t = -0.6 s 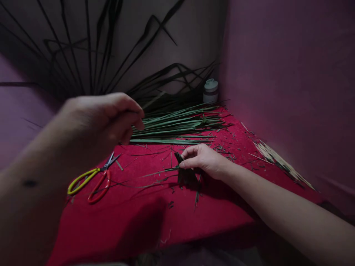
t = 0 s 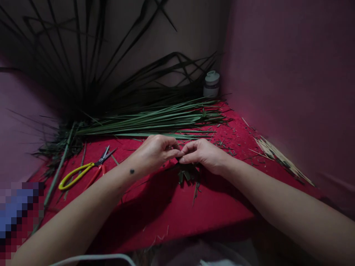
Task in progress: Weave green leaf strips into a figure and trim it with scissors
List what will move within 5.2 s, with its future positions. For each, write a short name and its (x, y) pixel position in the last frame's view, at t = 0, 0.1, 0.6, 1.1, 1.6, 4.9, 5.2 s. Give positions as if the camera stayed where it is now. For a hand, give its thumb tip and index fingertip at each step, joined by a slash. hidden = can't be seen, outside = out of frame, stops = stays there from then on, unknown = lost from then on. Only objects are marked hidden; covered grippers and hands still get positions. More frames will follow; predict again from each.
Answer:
woven green leaf figure: (186, 170) (186, 169) (186, 170) (184, 170) (184, 164) (187, 155) (186, 154)
left hand: (182, 153)/(180, 155) (181, 153)/(181, 154) (183, 153)/(177, 158) (180, 155)/(176, 158) (179, 153)/(177, 156) (175, 152)/(179, 152) (176, 152)/(182, 152)
right hand: (180, 162)/(182, 160) (180, 161)/(182, 159) (181, 163)/(183, 159) (181, 162)/(185, 163) (182, 157)/(184, 158) (187, 149)/(191, 152) (188, 149)/(190, 152)

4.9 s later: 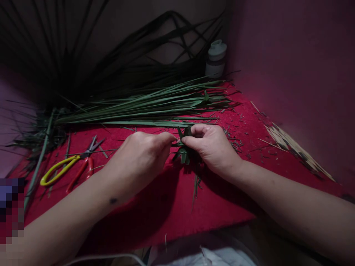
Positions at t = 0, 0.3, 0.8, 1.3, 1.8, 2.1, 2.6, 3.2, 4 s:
left hand: (170, 144)/(175, 143) (170, 144)/(179, 143) (176, 143)/(184, 149) (174, 140)/(183, 140) (174, 142)/(180, 139) (175, 142)/(179, 139) (175, 141)/(176, 143) (174, 141)/(176, 142) (177, 140)/(177, 142)
right hand: (185, 140)/(190, 144) (185, 140)/(189, 144) (188, 139)/(188, 143) (186, 135)/(197, 142) (186, 135)/(192, 139) (185, 137)/(192, 139) (184, 139)/(193, 140) stops

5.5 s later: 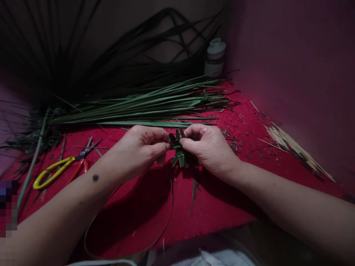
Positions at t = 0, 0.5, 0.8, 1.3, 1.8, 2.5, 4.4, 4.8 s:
woven green leaf figure: (179, 149) (181, 149) (181, 149) (181, 150) (184, 144) (183, 146) (183, 142) (189, 133)
left hand: (171, 149)/(173, 154) (172, 149)/(176, 150) (173, 147)/(176, 152) (171, 146)/(171, 151) (170, 148)/(164, 151) (164, 145)/(161, 151) (161, 149)/(163, 145) (165, 127)/(170, 113)
right hand: (182, 142)/(182, 144) (181, 142)/(186, 144) (181, 141)/(188, 144) (180, 144)/(186, 145) (182, 139)/(188, 141) (180, 142)/(185, 142) (182, 136)/(183, 131) (188, 123)/(190, 113)

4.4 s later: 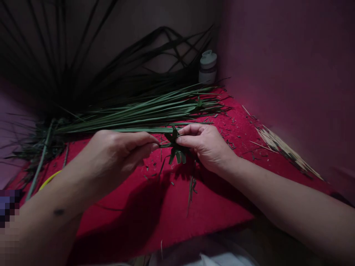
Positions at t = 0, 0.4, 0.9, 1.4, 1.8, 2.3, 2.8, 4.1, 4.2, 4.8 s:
woven green leaf figure: (177, 146) (183, 138) (186, 140) (183, 143) (184, 145) (184, 146) (184, 146) (183, 147) (183, 147) (180, 148)
left hand: (157, 154)/(159, 151) (159, 135)/(164, 122) (184, 126)/(172, 141) (180, 127)/(177, 136) (179, 134)/(180, 131) (178, 131)/(180, 128) (177, 136)/(181, 129) (178, 136)/(181, 129) (178, 136)/(180, 129) (177, 136)/(177, 128)
right hand: (176, 141)/(178, 137) (181, 129)/(183, 120) (182, 130)/(184, 127) (180, 137)/(179, 127) (180, 138)/(178, 128) (180, 138)/(179, 128) (181, 140)/(177, 128) (182, 138)/(177, 128) (182, 138)/(177, 128) (179, 141)/(178, 140)

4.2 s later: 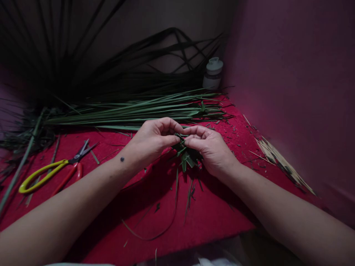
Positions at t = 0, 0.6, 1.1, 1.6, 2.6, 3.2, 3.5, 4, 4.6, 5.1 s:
left hand: (183, 141)/(185, 134) (181, 140)/(182, 133) (184, 134)/(180, 137) (183, 141)/(182, 138) (181, 138)/(186, 135) (181, 140)/(188, 132) (180, 138)/(185, 133) (185, 137)/(187, 135) (186, 139)/(190, 136) (186, 133)/(185, 134)
right hand: (185, 143)/(181, 133) (182, 146)/(181, 145) (186, 141)/(186, 146) (186, 140)/(182, 144) (184, 142)/(185, 146) (185, 142)/(185, 145) (188, 140)/(186, 142) (190, 139)/(188, 142) stops

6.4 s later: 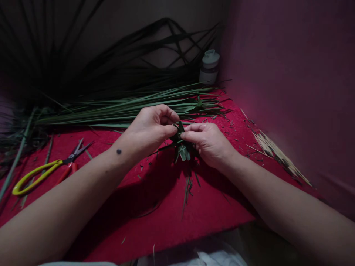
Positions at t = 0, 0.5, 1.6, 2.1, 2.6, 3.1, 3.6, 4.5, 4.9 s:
woven green leaf figure: (182, 143) (183, 142) (184, 137) stops
right hand: (181, 137)/(181, 139) (181, 134)/(185, 138) (184, 129)/(189, 131) (186, 127)/(187, 129) (186, 128)/(188, 128) (187, 128)/(190, 129) (187, 129)/(191, 131) (189, 126)/(196, 131) (187, 129)/(194, 132)

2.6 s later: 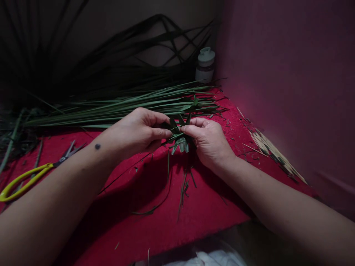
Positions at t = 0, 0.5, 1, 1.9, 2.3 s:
right hand: (180, 128)/(182, 128) (182, 129)/(185, 130) (181, 129)/(186, 131) stops

